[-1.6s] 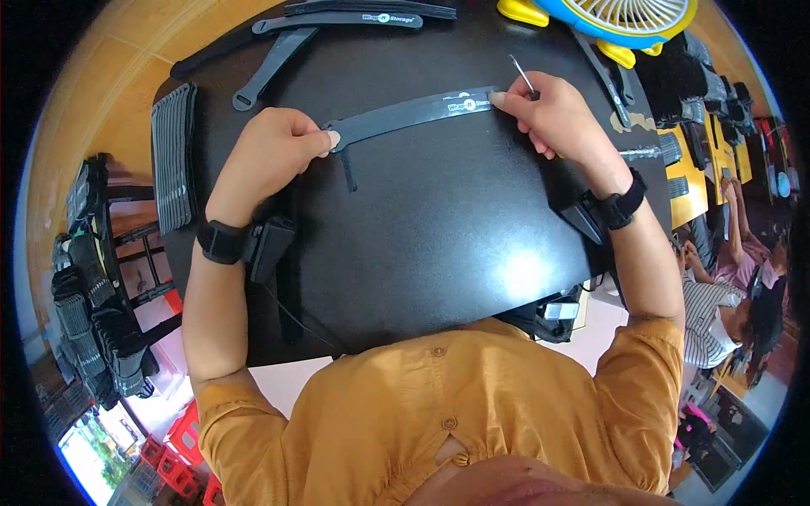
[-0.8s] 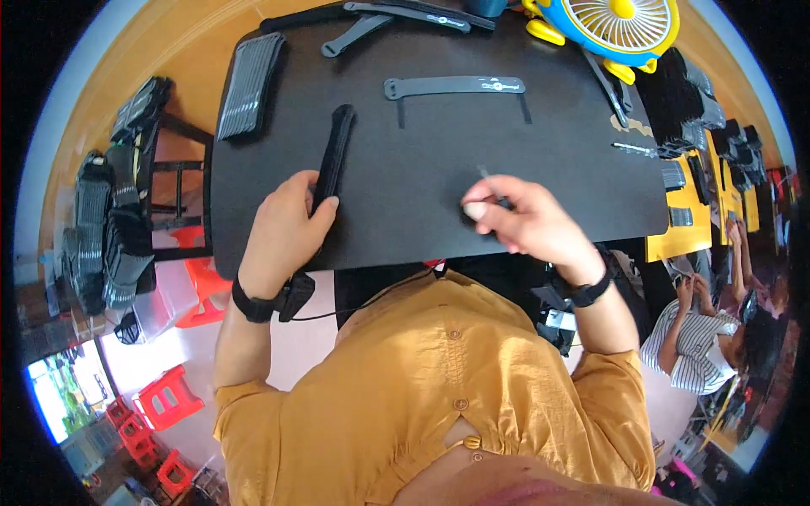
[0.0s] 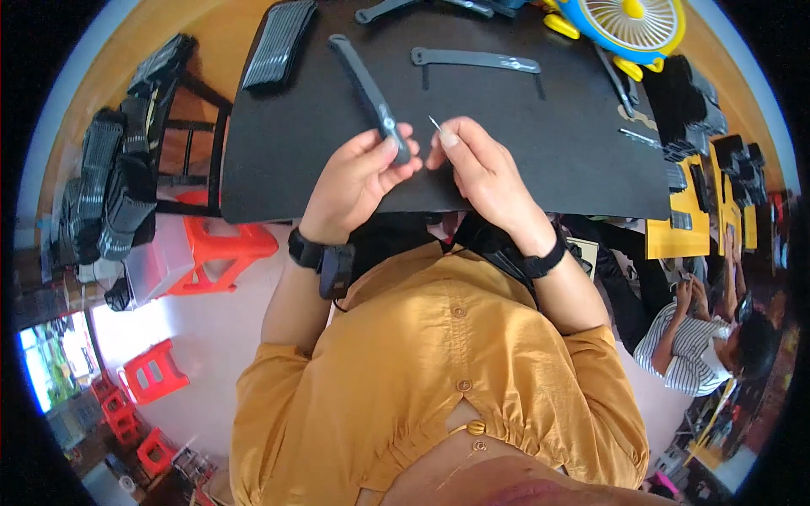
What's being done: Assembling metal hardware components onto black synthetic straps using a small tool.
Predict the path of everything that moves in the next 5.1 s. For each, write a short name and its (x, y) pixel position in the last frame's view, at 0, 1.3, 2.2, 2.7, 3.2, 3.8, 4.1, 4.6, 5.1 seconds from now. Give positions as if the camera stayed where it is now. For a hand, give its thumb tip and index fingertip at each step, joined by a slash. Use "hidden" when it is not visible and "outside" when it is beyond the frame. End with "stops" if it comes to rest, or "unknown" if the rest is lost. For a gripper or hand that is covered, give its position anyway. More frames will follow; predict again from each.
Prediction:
yellow-handled small screwdriver: (437, 125) (414, 162) (408, 164) (405, 165) (405, 166) (447, 178) (441, 174) (435, 168) (436, 177)
bundle of black straps: (372, 96) (368, 105) (355, 125) (350, 118) (353, 124) (354, 135) (351, 141) (348, 141) (345, 141)
left hand: (389, 140)/(408, 131) (374, 138)/(400, 131) (405, 157)/(392, 183) (391, 171)/(387, 194) (391, 176)/(390, 201) (400, 188)/(397, 215) (402, 180)/(404, 206) (394, 181)/(400, 210) (385, 188)/(391, 217)
right hand: (447, 136)/(440, 143) (435, 175)/(428, 167) (436, 174)/(405, 148) (420, 184)/(398, 156) (415, 183)/(396, 160) (403, 174)/(397, 163) (406, 160)/(402, 156) (403, 161)/(402, 156) (397, 170)/(390, 160)

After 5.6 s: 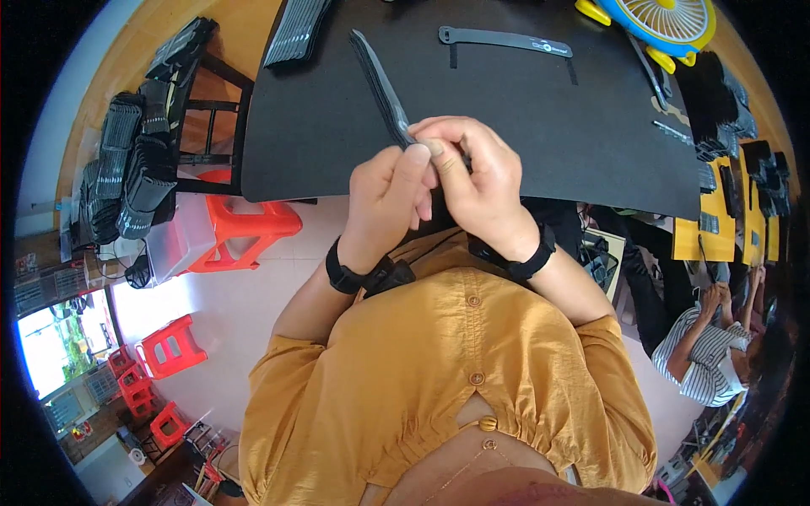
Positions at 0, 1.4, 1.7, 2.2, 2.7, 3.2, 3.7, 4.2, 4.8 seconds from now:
yellow-handled small screwdriver: (464, 158) (669, 146) (604, 162) (612, 132) (604, 79) (604, 72) stops
bundle of black straps: (385, 94) (355, 97) (356, 122) stops
black strap with white logo: hidden (629, 105) (534, 152) (516, 123) (507, 49) stops
left hand: (417, 153)/(427, 185) (340, 132)/(348, 133) (420, 142)/(425, 102) (443, 128)/(447, 126) (445, 39)/(438, 48) (445, 48)/(431, 57) (442, 48)/(427, 57) stops
right hand: (431, 141)/(428, 135) (703, 119)/(685, 107) (635, 121)/(594, 109) (587, 106)/(572, 104) (572, 55)/(572, 63) (571, 65)/(578, 75) (572, 66)/(578, 75) (571, 65)/(575, 74) (571, 62)/(573, 60)

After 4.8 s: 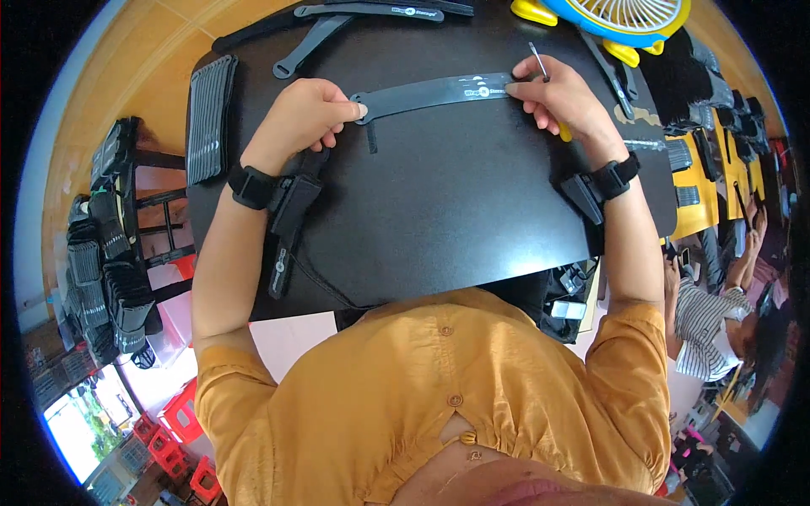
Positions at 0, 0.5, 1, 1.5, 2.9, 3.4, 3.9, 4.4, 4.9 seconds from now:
yellow-handled small screwdriver: (549, 86) (588, 186) (437, 236) (442, 217) (378, 237) (363, 267) (356, 268) (381, 272) (387, 260)
bundle of black straps: (290, 228) (298, 205) (393, 220) (350, 183) (325, 187) (302, 216) (300, 226) (308, 222) (301, 224)
left hand: (359, 110)/(344, 120) (306, 227)/(282, 205) (388, 253)/(376, 227) (367, 237)/(395, 220) (326, 209)/(358, 206) (353, 258)/(353, 272) (336, 278)/(346, 294) (328, 283)/(343, 300) (347, 285)/(351, 300)
right hand: (514, 85)/(516, 79) (562, 146)/(541, 145) (397, 214)/(384, 198) (417, 187)/(406, 197) (397, 244)/(361, 223) (381, 267)/(347, 256) (370, 279)/(343, 262) (351, 280)/(340, 262) (346, 266)/(348, 259)

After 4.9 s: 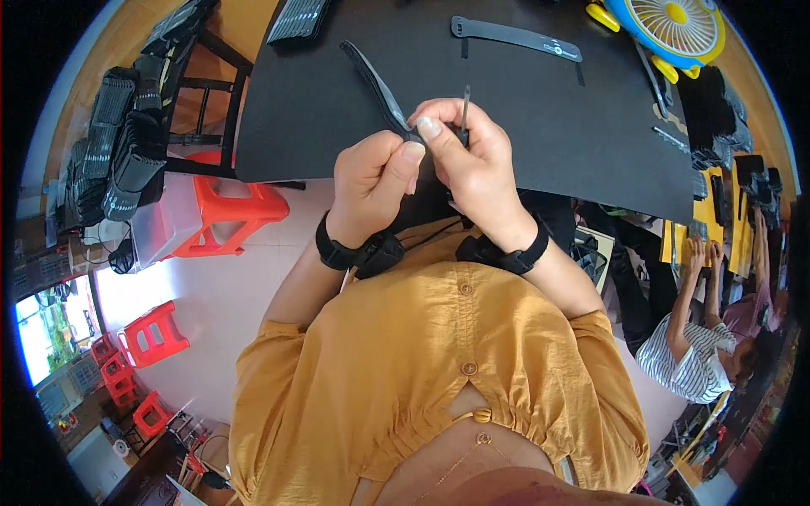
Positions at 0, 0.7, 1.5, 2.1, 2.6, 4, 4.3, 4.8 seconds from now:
yellow-handled small screwdriver: (463, 133) (443, 148) (594, 113) (617, 157) (621, 124) (604, 81) (606, 80) (639, 110)
bundle of black straps: (381, 91) (374, 52) (464, 131) (408, 55) stops
black strap with white logo: hidden hidden (545, 93) (559, 149) (529, 92) (514, 55) (514, 53) (519, 40)
left hand: (413, 150)/(406, 175) (402, 141)/(405, 137) (431, 150)/(427, 158) (427, 119)/(437, 79) (460, 95)/(461, 96) (452, 43)/(431, 51) (454, 43)/(431, 50) (392, 83)/(380, 59)
right hand: (423, 125)/(423, 125) (405, 141)/(393, 126) (603, 69)/(587, 67) (646, 117)/(620, 99) (604, 92)/(584, 91) (579, 71)/(581, 81) (577, 72)/(583, 82) (624, 77)/(610, 84)

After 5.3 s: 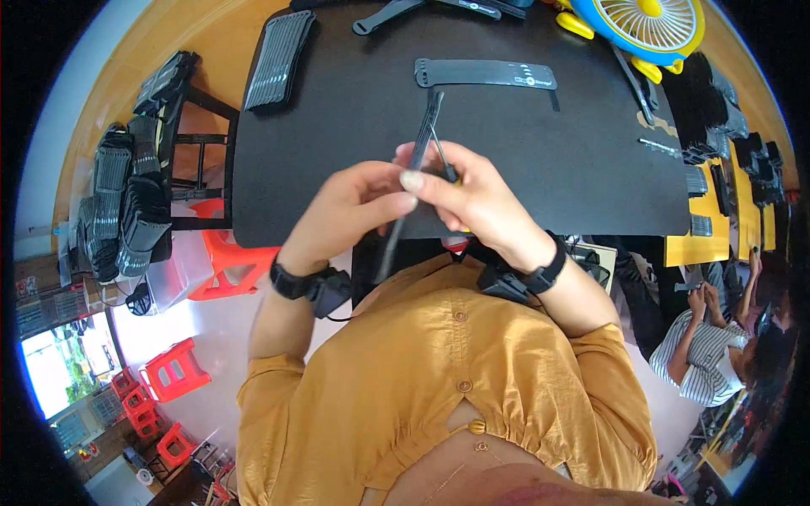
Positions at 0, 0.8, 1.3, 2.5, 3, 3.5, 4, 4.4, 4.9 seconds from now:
yellow-handled small screwdriver: (451, 175) (431, 175) (425, 182) (409, 192) (431, 217) (439, 191) (480, 138) (499, 160) (605, 174)
bundle of black straps: (411, 177) (383, 122) (381, 125) (351, 138) (342, 174) (359, 168) (425, 188) (394, 176) (332, 167)
black strap with white logo: hidden hidden hidden hidden hidden hidden (443, 149) (443, 140) (513, 162)
left hand: (408, 195)/(412, 183) (387, 148)/(417, 148) (386, 149)/(417, 150) (402, 184)/(404, 197) (396, 205)/(395, 224) (401, 221)/(399, 237) (421, 265)/(404, 274) (374, 210)/(383, 214) (335, 178)/(328, 148)
right hand: (418, 173)/(412, 164) (443, 185)/(438, 185) (438, 197)/(434, 194) (424, 199)/(394, 176) (419, 204)/(392, 186) (398, 192)/(386, 185) (450, 108)/(435, 119) (505, 103)/(487, 110) (621, 126)/(600, 118)

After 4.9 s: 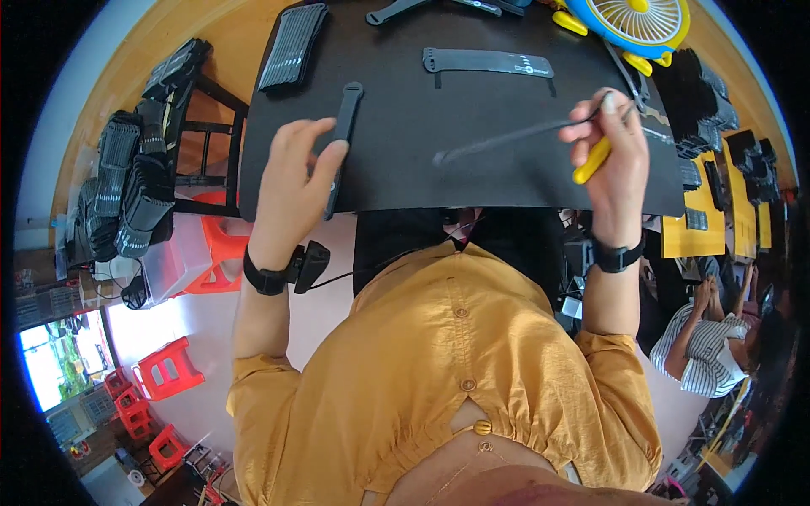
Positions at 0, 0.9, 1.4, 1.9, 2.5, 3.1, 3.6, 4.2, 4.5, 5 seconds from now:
yellow-handled small screwdriver: (602, 147) (594, 99) (590, 89) (589, 90) (583, 88) (592, 86) (542, 136) (522, 157) (511, 137) (531, 121)
bundle of black straps: (342, 142) (348, 141) (348, 141) (348, 141) (348, 141) (348, 141) (348, 141) (355, 123) (478, 142) (473, 112)
black strap with white logo: (516, 134) (496, 94) (491, 77) (491, 80) (489, 80) (490, 66) stops
left hand: (344, 151)/(337, 124) (459, 102)/(452, 107) (434, 73)/(424, 86) (431, 76)/(418, 88) (428, 76)/(412, 88) (413, 52)/(397, 63) (346, 112)/(329, 108) (353, 141)/(336, 127) (464, 169)/(462, 164) (453, 146)/(477, 154)
right hand: (614, 101)/(594, 96) (559, 91)/(549, 91) (561, 87)/(564, 93) (557, 90)/(561, 97) (550, 87)/(557, 96) (567, 64)/(569, 75) (543, 92)/(516, 103) (511, 122)/(489, 122) (482, 115)/(475, 124) (522, 82)/(497, 90)

